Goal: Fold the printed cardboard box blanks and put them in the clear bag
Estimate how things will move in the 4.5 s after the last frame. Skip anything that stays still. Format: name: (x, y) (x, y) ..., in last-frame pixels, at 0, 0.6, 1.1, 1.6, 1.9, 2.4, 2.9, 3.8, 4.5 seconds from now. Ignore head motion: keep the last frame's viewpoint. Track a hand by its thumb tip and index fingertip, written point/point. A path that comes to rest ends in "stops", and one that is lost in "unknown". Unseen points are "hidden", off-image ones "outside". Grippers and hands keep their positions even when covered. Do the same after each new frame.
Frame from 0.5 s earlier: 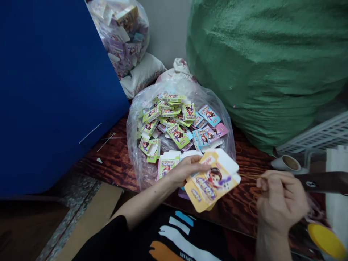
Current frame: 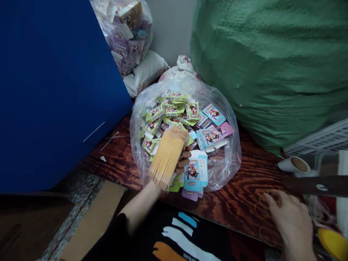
stack of yellow box blanks: (169, 157) (181, 157) (186, 167) (184, 172) (183, 185) stops
single yellow box blank: hidden hidden hidden hidden (186, 167) (184, 169) (191, 168) (192, 176) (192, 185)
left hand: (182, 146)/(188, 144) (176, 152)/(179, 145) (177, 171)/(186, 167) (172, 174)/(186, 164) (172, 176)/(185, 163) (186, 177)/(202, 173) (190, 161)/(198, 163) (192, 171)/(189, 151) (192, 173)/(196, 164)
right hand: (264, 188)/(268, 193) (201, 174)/(201, 154) (200, 166)/(193, 157) (185, 164)/(188, 149) (185, 162)/(188, 155) (194, 154)/(196, 164) (199, 157)/(195, 153) (198, 159)/(197, 160) (200, 172)/(196, 169)

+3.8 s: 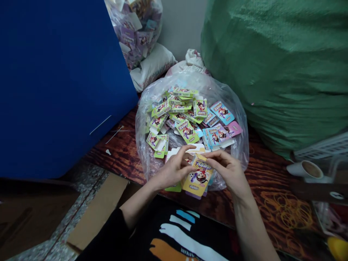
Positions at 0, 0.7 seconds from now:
single yellow box blank: (198, 175) (199, 184)
left hand: (199, 170)/(196, 150) (199, 172)/(203, 163)
right hand: (206, 158)/(205, 159) (207, 172)/(203, 169)

